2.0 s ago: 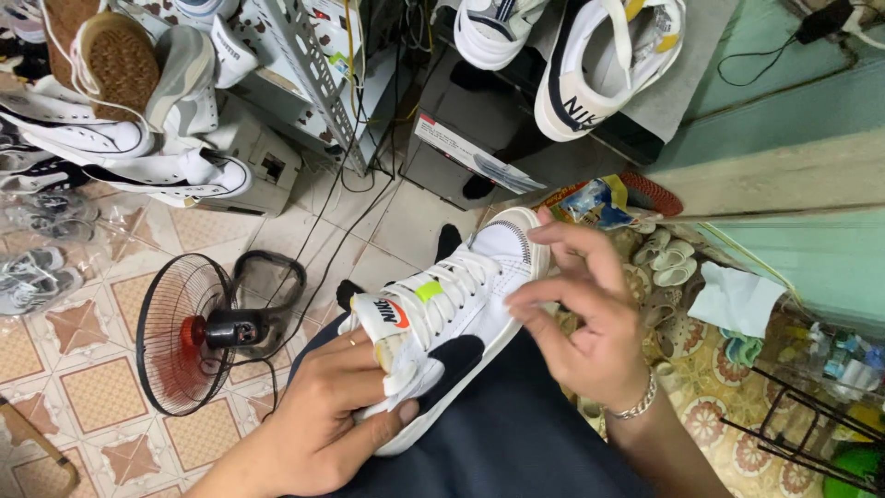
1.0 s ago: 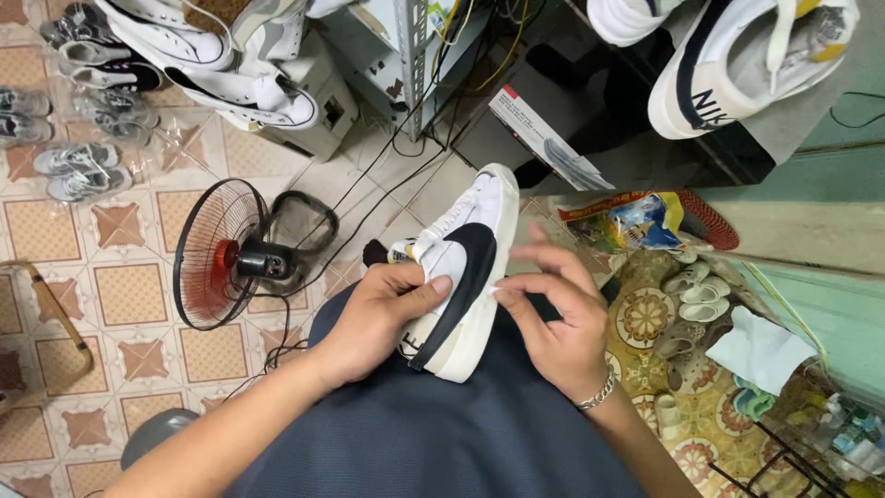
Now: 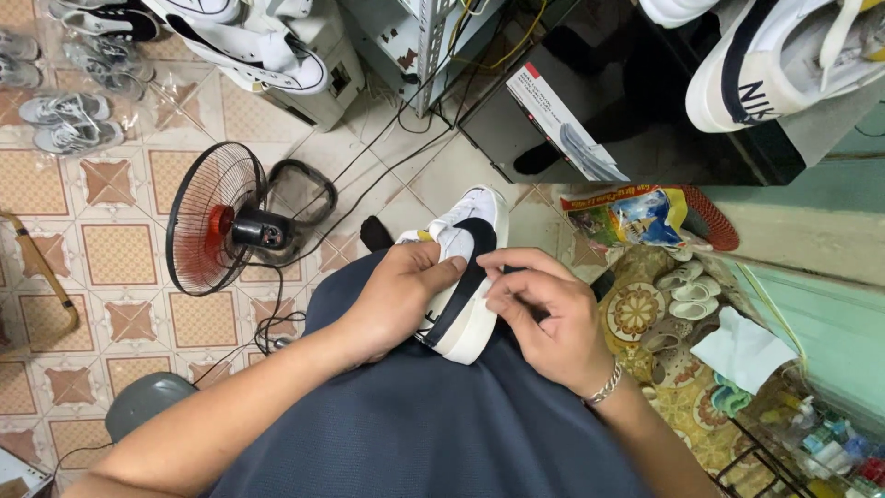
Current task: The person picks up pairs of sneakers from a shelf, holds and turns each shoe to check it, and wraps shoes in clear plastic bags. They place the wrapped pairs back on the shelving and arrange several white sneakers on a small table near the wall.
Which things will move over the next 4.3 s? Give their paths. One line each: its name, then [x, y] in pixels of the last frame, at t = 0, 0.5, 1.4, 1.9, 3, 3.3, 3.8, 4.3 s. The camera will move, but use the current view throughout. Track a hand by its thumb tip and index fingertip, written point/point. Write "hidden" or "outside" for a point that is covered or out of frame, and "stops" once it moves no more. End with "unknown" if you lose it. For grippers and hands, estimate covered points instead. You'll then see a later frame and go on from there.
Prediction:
white Nike sneaker with black swoosh: [462, 274] [458, 279] [509, 237] [579, 245] [488, 251] [465, 233] [442, 221] [431, 237]
left hand: [462, 266]/[467, 289] [453, 261]/[465, 280] [508, 260]/[498, 246] [635, 206]/[632, 209] [543, 168]/[537, 193] [498, 152]/[503, 175] [459, 173]/[452, 171] [443, 183]/[435, 180]
right hand: [484, 311]/[488, 310] [475, 334]/[482, 336] [578, 247]/[572, 243] [711, 220]/[715, 213] [559, 217]/[567, 212] [500, 223]/[509, 222] [465, 276]/[468, 272] [456, 295]/[461, 293]

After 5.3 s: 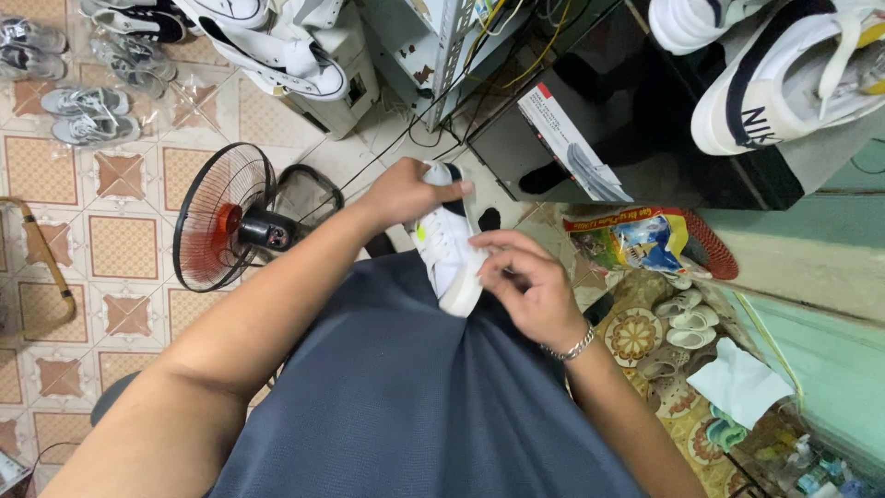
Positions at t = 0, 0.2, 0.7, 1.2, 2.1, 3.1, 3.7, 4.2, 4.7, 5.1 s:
white Nike sneaker with black swoosh: [448, 241] [455, 251] [453, 254] [451, 254] [469, 232] [499, 226] [500, 226] [793, 184] [871, 116] [798, 120]
left hand: [461, 192]/[434, 196] [460, 221]/[451, 217] [462, 236]/[448, 225] [459, 237]/[442, 230] [481, 220]/[468, 215] [497, 211]/[509, 220] [485, 227]/[490, 228] [697, 293]/[706, 240] [834, 233]/[861, 165] [780, 162]/[814, 91]
right hand: [479, 280]/[481, 279] [502, 267]/[501, 265] [493, 271]/[497, 271] [484, 283]/[488, 279] [550, 234]/[555, 231] [519, 253]/[524, 249] [505, 312]/[515, 313] [756, 272]/[760, 237] [800, 182]/[795, 155] [784, 156]/[797, 136]

